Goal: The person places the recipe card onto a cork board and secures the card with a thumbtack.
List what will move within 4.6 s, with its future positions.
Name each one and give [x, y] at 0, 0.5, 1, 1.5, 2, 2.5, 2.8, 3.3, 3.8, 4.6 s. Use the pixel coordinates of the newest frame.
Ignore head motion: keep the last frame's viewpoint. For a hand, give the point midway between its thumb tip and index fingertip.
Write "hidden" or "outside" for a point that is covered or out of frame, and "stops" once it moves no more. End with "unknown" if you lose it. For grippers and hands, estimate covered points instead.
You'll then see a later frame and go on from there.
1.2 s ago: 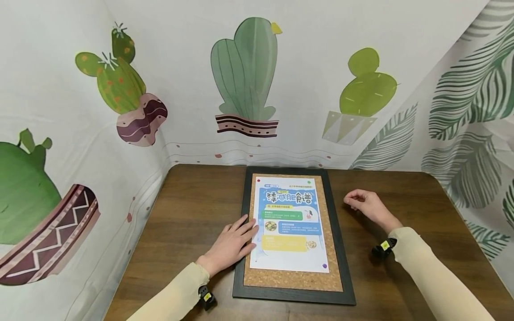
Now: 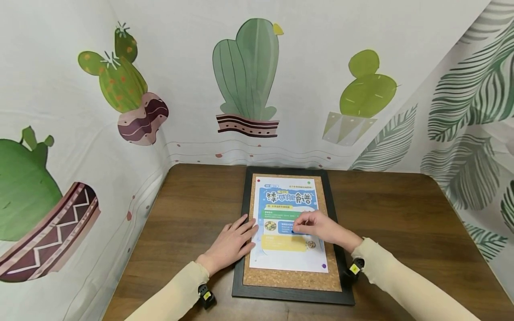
small dark thumbtack: [293, 232] [276, 247] [262, 256] [257, 261] [256, 262] hidden hidden hidden hidden hidden
right hand: [295, 230] [277, 246] [263, 255] [258, 260] [257, 262] [258, 260] [258, 265] [257, 261] stops

